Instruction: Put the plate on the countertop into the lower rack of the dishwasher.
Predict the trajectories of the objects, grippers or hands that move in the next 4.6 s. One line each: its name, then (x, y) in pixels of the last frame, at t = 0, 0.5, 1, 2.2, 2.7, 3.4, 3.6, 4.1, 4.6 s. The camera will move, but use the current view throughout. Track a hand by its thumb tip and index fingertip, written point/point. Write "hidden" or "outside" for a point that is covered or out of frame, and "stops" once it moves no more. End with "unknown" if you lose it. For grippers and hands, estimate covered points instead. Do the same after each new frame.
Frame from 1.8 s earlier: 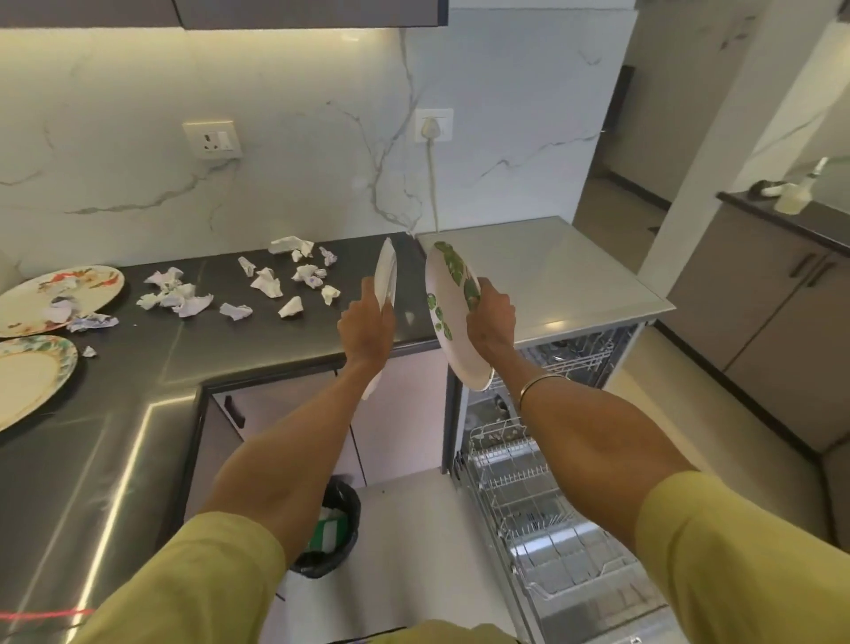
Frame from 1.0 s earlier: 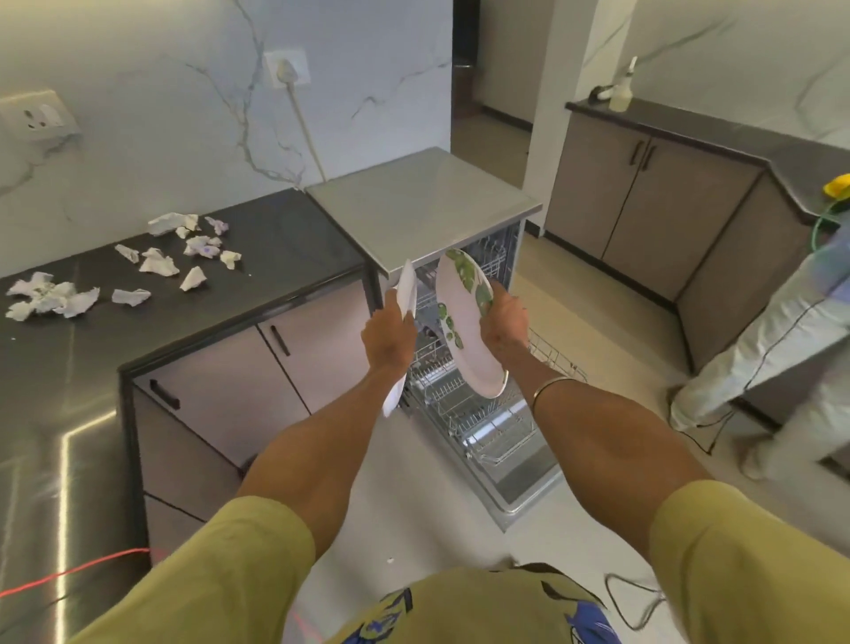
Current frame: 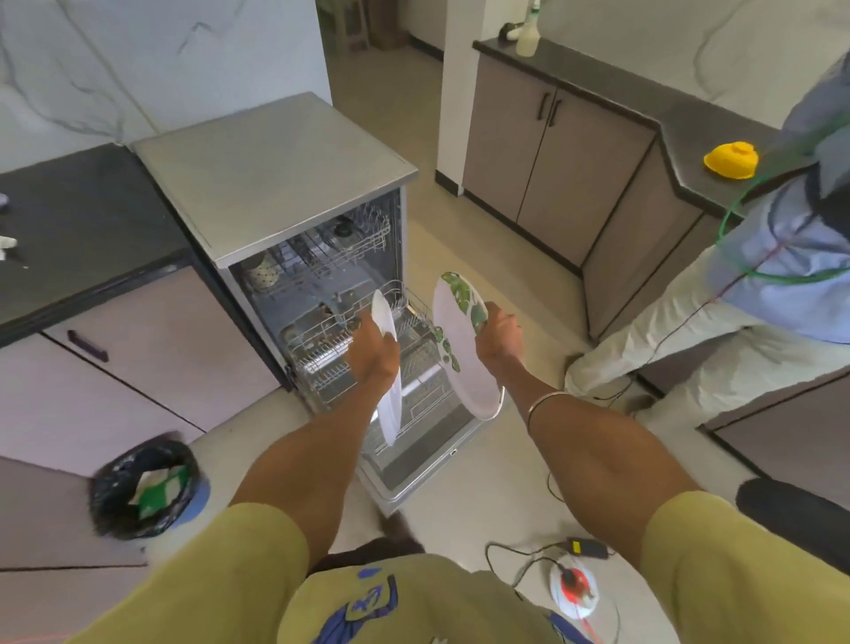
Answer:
white plate with green leaf pattern: (465, 347) (455, 309) (453, 289) (446, 326) (442, 329) (447, 313) (449, 304) (439, 299) (439, 299)
white plate with dark floral pattern: (386, 367) (385, 310) (405, 289) (427, 310) (425, 319) (431, 305) (439, 288) (446, 293) (446, 293)
left hand: (388, 333)/(369, 319) (385, 291)/(366, 279) (405, 295)/(386, 289) (439, 324)/(427, 322) (441, 337)/(431, 336) (449, 329)/(439, 329) (442, 308)/(435, 308) (429, 313)/(428, 322) (365, 355)/(355, 363)
right hand: (491, 326)/(482, 313) (475, 283)/(468, 277) (463, 260)/(459, 258) (445, 312)/(448, 305) (446, 316)/(448, 310) (458, 298)/(456, 287) (457, 291)/(452, 286) (450, 299)/(456, 300) (393, 328)/(384, 326)

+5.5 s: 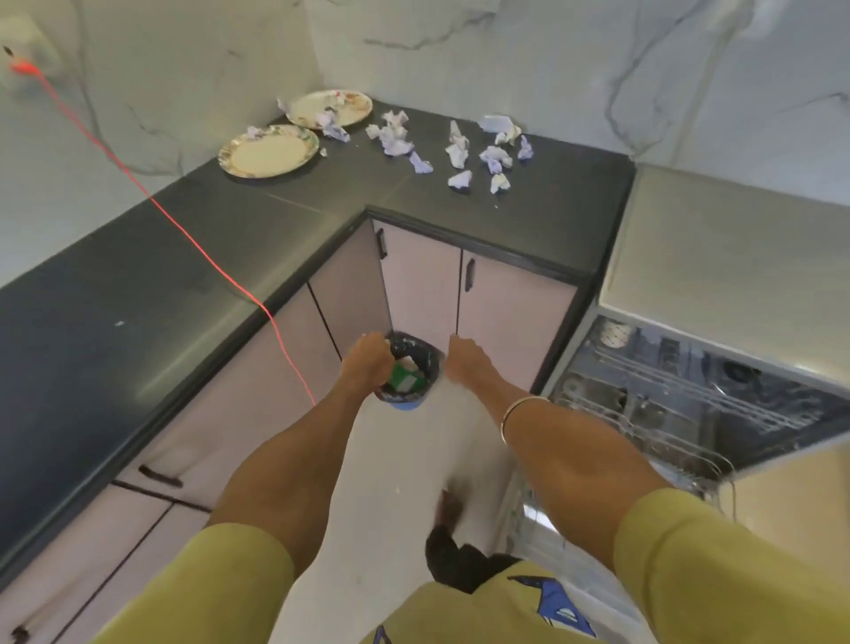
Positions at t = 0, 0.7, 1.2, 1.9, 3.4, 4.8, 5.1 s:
cream plate with multicoloured rim: (268, 151) (268, 151) (268, 151) (269, 150) (263, 141) (313, 97) (341, 103)
white plate with red flowers: (329, 109) (329, 109) (329, 109) (329, 109) (337, 92) (390, 65) (417, 83)
left hand: (381, 348)/(376, 358) (339, 200)/(339, 212) (305, 155)/(310, 163) (308, 154)/(302, 154) (294, 129)/(292, 119) (318, 86)/(315, 80) (342, 93)/(341, 88)
right hand: (446, 360)/(451, 349) (403, 205)/(403, 201) (367, 155)/(367, 154) (354, 128)/(355, 127) (345, 90)/(356, 93) (405, 58)/(412, 49) (434, 75)/(443, 66)

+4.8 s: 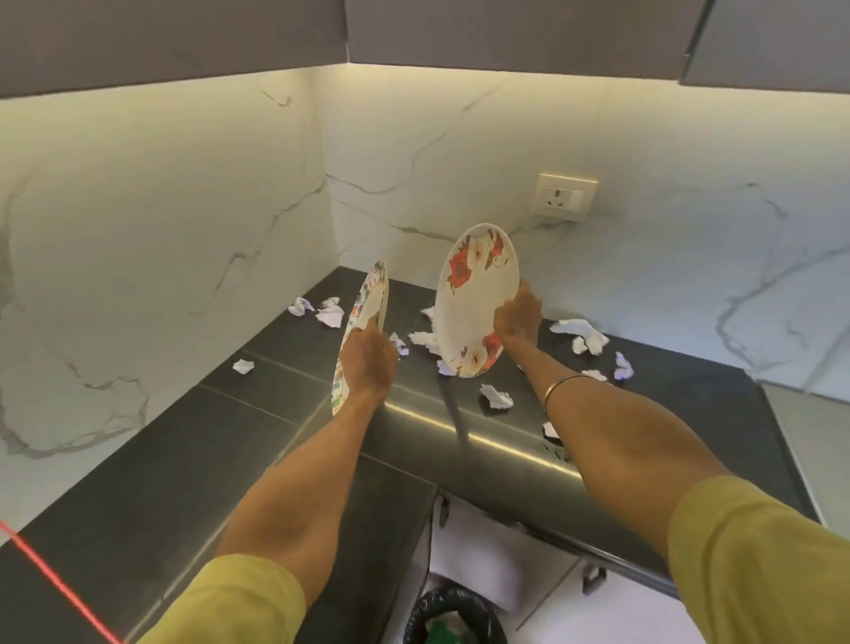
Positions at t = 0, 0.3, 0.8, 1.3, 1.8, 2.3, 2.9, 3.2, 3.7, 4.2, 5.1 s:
cream plate with multicoloured rim: (361, 335) (413, 361) (495, 495) outside outside hidden hidden hidden hidden hidden outside
white plate with red flowers: (475, 300) (533, 342) (681, 488) outside outside hidden hidden hidden hidden hidden outside
left hand: (380, 338)/(373, 324) (427, 363)/(420, 348) (505, 488)/(499, 456) (639, 640)/(632, 595) outside unknown
right hand: (507, 301)/(512, 286) (567, 340)/(574, 323) (724, 475)/(726, 452) outside outside unknown

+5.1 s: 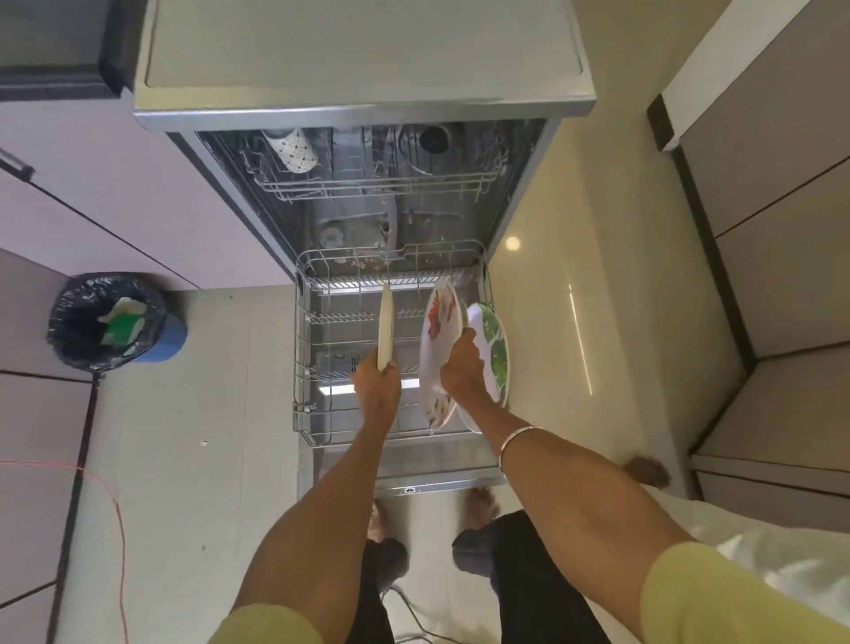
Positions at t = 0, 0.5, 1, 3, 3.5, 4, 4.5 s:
cream plate with multicoloured rim: (385, 339) (391, 354) (387, 355) (380, 419) stops
white plate with red flowers: (441, 351) (424, 357) (418, 359) (404, 412) stops
lower wire dishwasher rack: (396, 345) (396, 345) (396, 345) (391, 344) (398, 332) (393, 302) (391, 291)
left hand: (393, 364)/(388, 359) (396, 389)/(393, 389) (389, 398)/(380, 390) (367, 450)/(367, 438) (370, 416)/(364, 404) (367, 372)/(355, 360) (363, 360)/(362, 344)
right hand: (447, 352)/(466, 333) (435, 373)/(444, 353) (418, 370)/(433, 354) (422, 441)/(417, 424) (422, 409)/(418, 396) (411, 366)/(419, 346) (411, 354)/(421, 330)

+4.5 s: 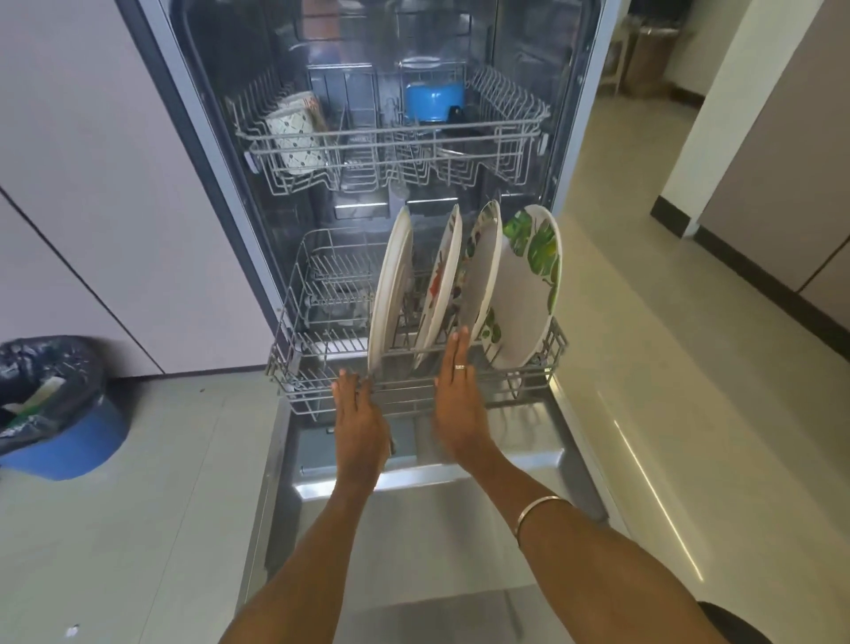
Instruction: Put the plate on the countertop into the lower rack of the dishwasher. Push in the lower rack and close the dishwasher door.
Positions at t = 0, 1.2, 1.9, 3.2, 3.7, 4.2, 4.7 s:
lower wire dishwasher rack: (412, 325) (406, 285) (406, 266) (404, 260) stops
left hand: (370, 410)/(368, 382) (377, 372)/(360, 324) (379, 337)/(363, 294) (397, 307)/(364, 277) (383, 352)/(370, 324) (411, 418)/(400, 389) (440, 547)/(430, 507)
right hand: (447, 394)/(461, 336) (433, 355)/(441, 309) (431, 320)/(435, 280) (430, 309)/(428, 269) (447, 338)/(445, 302) (451, 417)/(461, 384) (487, 536)/(501, 494)

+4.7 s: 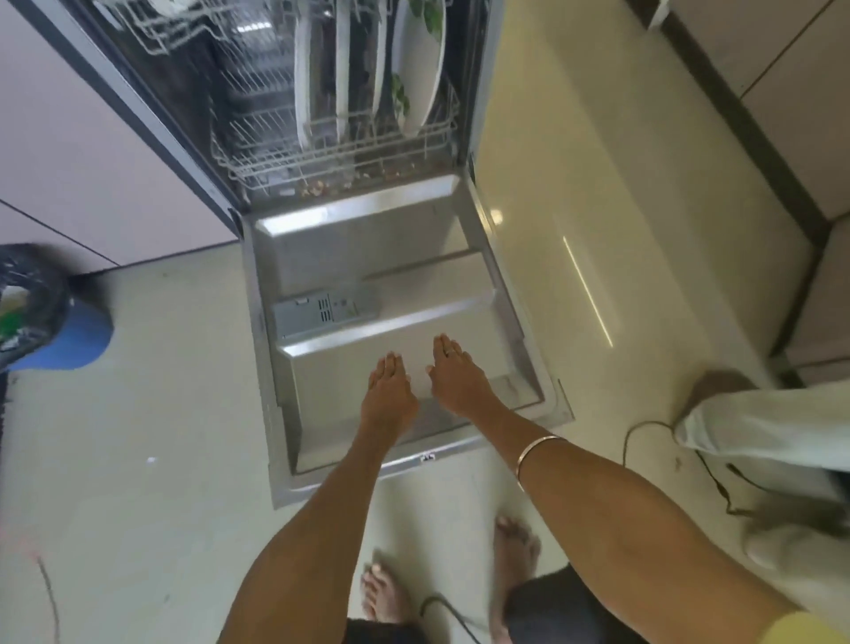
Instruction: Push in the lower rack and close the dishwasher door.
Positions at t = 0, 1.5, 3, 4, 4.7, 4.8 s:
stainless steel dishwasher door: (392, 325) (397, 316) (327, 80) outside outside outside
left hand: (399, 378)/(391, 353) (404, 438)/(406, 448) outside outside outside outside
right hand: (431, 367)/(442, 337) (464, 402)/(461, 423) outside outside outside outside

